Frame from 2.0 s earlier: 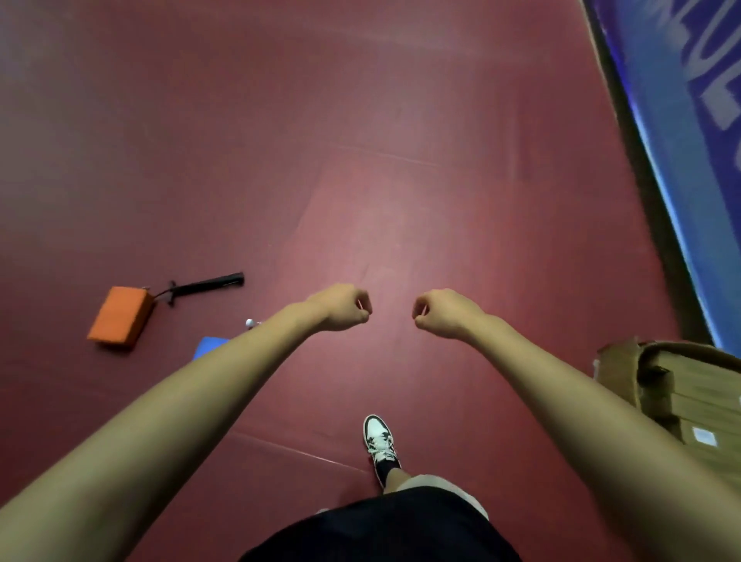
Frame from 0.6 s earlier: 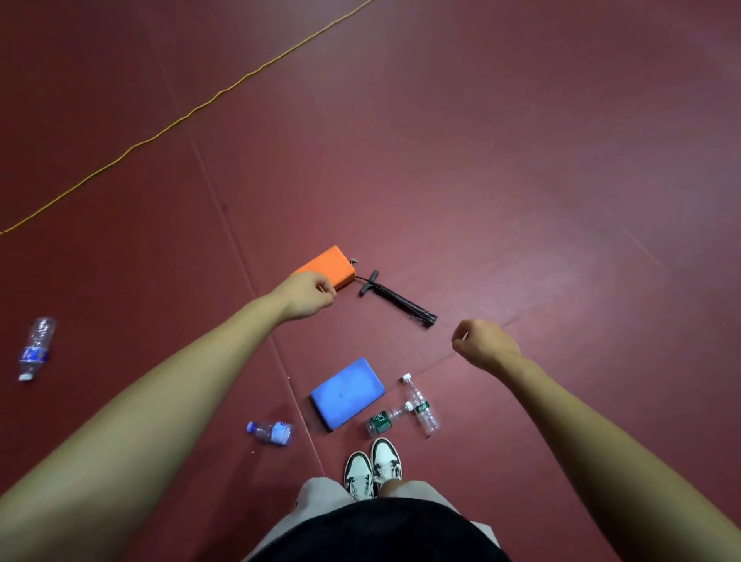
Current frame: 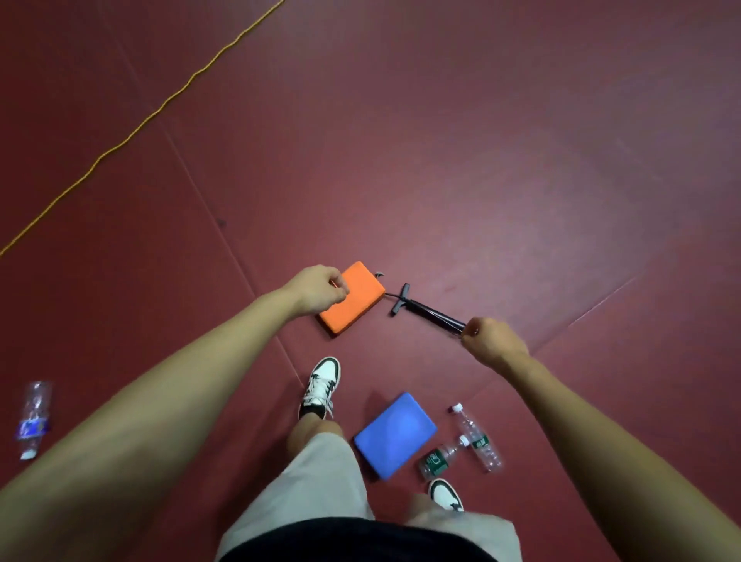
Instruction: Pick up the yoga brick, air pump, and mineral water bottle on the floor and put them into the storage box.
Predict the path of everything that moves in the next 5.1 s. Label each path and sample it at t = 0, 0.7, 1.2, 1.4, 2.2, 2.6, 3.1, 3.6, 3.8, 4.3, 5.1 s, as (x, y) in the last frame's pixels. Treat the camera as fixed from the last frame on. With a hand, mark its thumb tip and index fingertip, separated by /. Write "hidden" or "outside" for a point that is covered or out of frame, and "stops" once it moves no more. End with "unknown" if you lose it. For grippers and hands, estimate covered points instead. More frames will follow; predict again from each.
orange yoga brick: (353, 297) (353, 297) (353, 297) (350, 294) (359, 314) (359, 299) (392, 272) (495, 316) (566, 374) (663, 516) outside
black air pump: (433, 315) (433, 315) (433, 315) (437, 318) (427, 337) (433, 341) (474, 405) (572, 508) (613, 553) outside outside
left hand: (339, 294)/(347, 295) (346, 296)/(337, 279) (350, 318)/(328, 285) (352, 321)/(329, 284) (351, 323)/(334, 309) (356, 305)/(343, 278) (387, 276)/(373, 243) (500, 321)/(480, 266) (581, 389)/(545, 312) (681, 538)/(671, 437) outside
right hand: (469, 335)/(464, 336) (403, 313)/(418, 311) (392, 300)/(411, 293) (395, 298)/(412, 297) (424, 293)/(427, 304) (451, 290)/(446, 302) (498, 309)/(495, 337) outside/(670, 468) outside outside unknown

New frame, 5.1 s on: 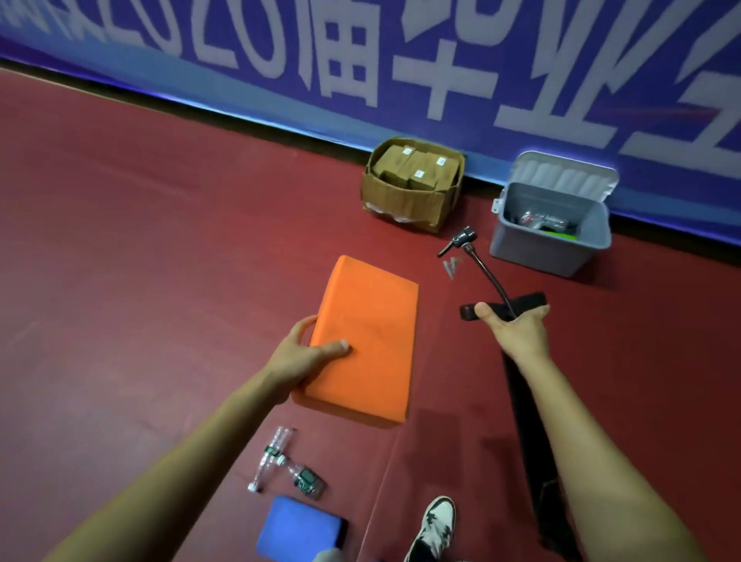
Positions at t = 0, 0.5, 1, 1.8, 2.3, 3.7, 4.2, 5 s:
orange yoga brick: (361, 341) (499, 296) (555, 252) (572, 167) (558, 160) (512, 212) stops
black air pump: (527, 406) (641, 383) (649, 329) (659, 221) (659, 184) (549, 226) stops
left hand: (354, 343)/(323, 315) (521, 282)/(472, 268) (570, 231)/(534, 221) (592, 135)/(563, 137) (579, 129)/(551, 134) (529, 202)/(517, 193) (551, 178)/(549, 183) (600, 141)/(599, 147)
right hand: (478, 304)/(553, 306) (644, 268)/(637, 297) (661, 233)/(656, 257) (669, 142)/(672, 164) (657, 125)/(657, 143) (563, 217)/(563, 221) (578, 191)/(575, 195) (622, 150)/(622, 149)

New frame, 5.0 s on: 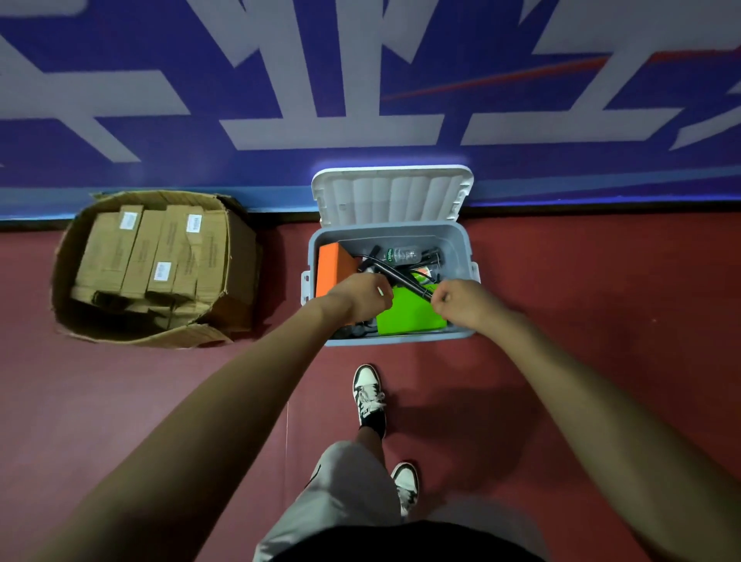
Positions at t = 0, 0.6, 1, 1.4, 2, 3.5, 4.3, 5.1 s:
left hand: (384, 298)/(389, 302) (472, 471)/(471, 455) outside outside outside unknown
right hand: (436, 301)/(433, 308) (554, 500)/(547, 503) outside outside outside unknown

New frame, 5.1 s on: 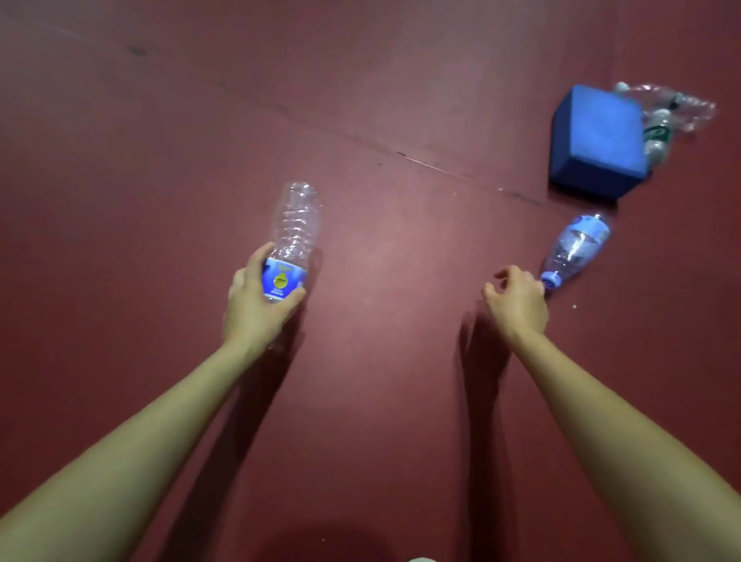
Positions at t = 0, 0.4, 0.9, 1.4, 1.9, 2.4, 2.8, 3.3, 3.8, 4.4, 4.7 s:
clear bottle with dark blue label and white cap: (287, 261) (418, 255) (389, 266) hidden hidden hidden hidden hidden hidden hidden hidden
clear bottle with light blue label and blue cap: (575, 249) (576, 249) (574, 241) outside hidden hidden hidden hidden hidden hidden hidden
left hand: (301, 288)/(273, 245) (424, 284)/(411, 238) (402, 291)/(382, 243) unknown
right hand: (489, 285)/(497, 278) (543, 265)/(605, 264) (552, 283)/(595, 265) unknown

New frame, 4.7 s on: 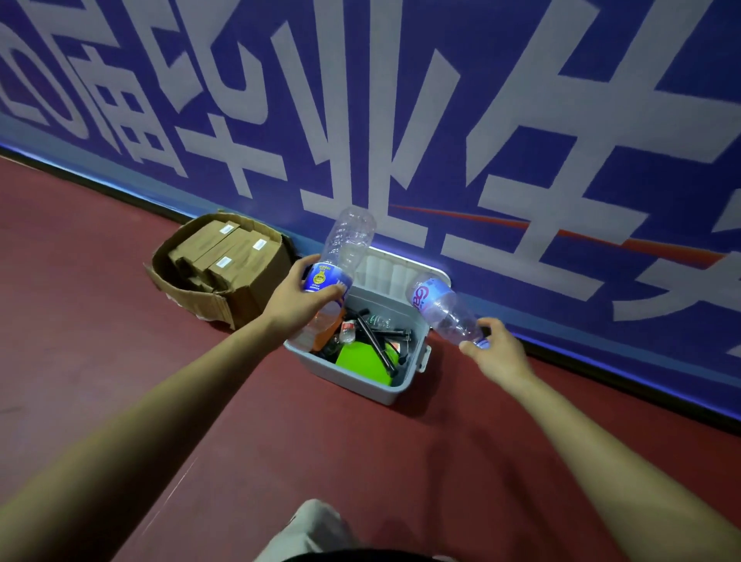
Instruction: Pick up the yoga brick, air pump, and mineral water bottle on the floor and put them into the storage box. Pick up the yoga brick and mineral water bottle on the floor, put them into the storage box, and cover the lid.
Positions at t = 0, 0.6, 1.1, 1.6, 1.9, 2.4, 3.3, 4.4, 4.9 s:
clear bottle with dark blue label and white cap: (332, 273) (336, 295) (365, 330) (387, 342) (364, 331) (364, 331) (364, 331) hidden hidden
clear bottle with light blue label and blue cap: (447, 312) (428, 313) (417, 335) (405, 348) (405, 348) (405, 348) (405, 348) hidden hidden
left hand: (346, 288)/(325, 258) (346, 264)/(336, 260) (378, 298)/(365, 300) (386, 321)/(380, 316) (378, 312)/(378, 316) (369, 268)/(369, 275) (258, 287)/(255, 291) outside outside
right hand: (460, 346)/(474, 328) (431, 299)/(432, 301) (413, 325)/(415, 339) (410, 349)/(410, 357) (412, 340)/(411, 343) (408, 276)/(407, 281) (300, 268)/(303, 274) outside outside

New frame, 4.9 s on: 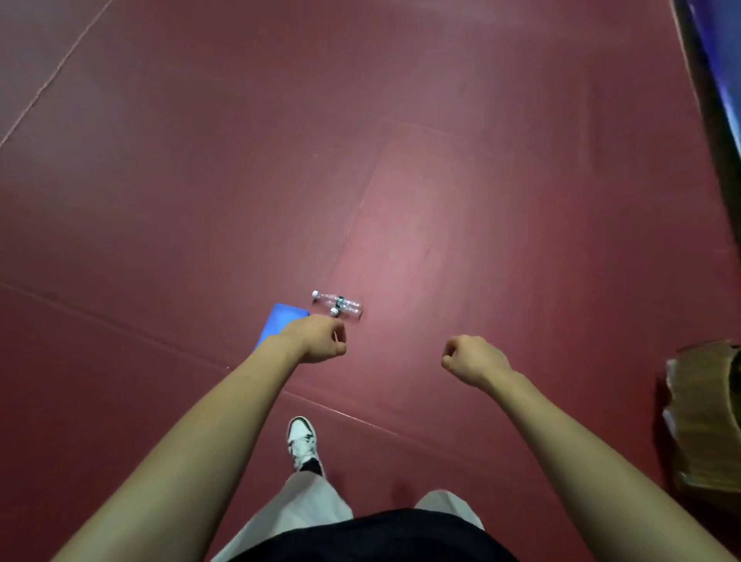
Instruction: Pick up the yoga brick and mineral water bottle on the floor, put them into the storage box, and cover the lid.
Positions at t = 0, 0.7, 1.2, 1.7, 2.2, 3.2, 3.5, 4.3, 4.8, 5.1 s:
blue yoga brick: (281, 324) (281, 324) (281, 324) (282, 336) (288, 339) (288, 340) (285, 339) (318, 310) (326, 269) (336, 239)
short clear bottle with wide green label: (335, 312) (335, 312) (335, 312) (317, 332) (330, 291) (353, 307) (352, 309) (366, 311) (375, 295) (388, 290)
tall clear bottle with narrow green label: (338, 304) (338, 304) (338, 304) (338, 304) (338, 304) (338, 304) (333, 315) (344, 307) (355, 279) (368, 263)
left hand: (342, 345)/(343, 344) (263, 284)/(266, 284) (293, 307)/(274, 303) (297, 321)/(268, 312) (288, 318)/(278, 326) (289, 323)/(284, 330) (284, 319)/(286, 327) (309, 297)/(308, 300) (321, 254)/(320, 256) (335, 216)/(333, 219)
right hand: (449, 356)/(444, 357) (337, 279)/(337, 288) (322, 305)/(329, 314) (318, 315)/(318, 320) (310, 292)/(311, 291) (331, 312)/(339, 307) (334, 318)/(337, 313) (348, 305)/(351, 305) (360, 274)/(363, 280) (375, 260)/(378, 270)

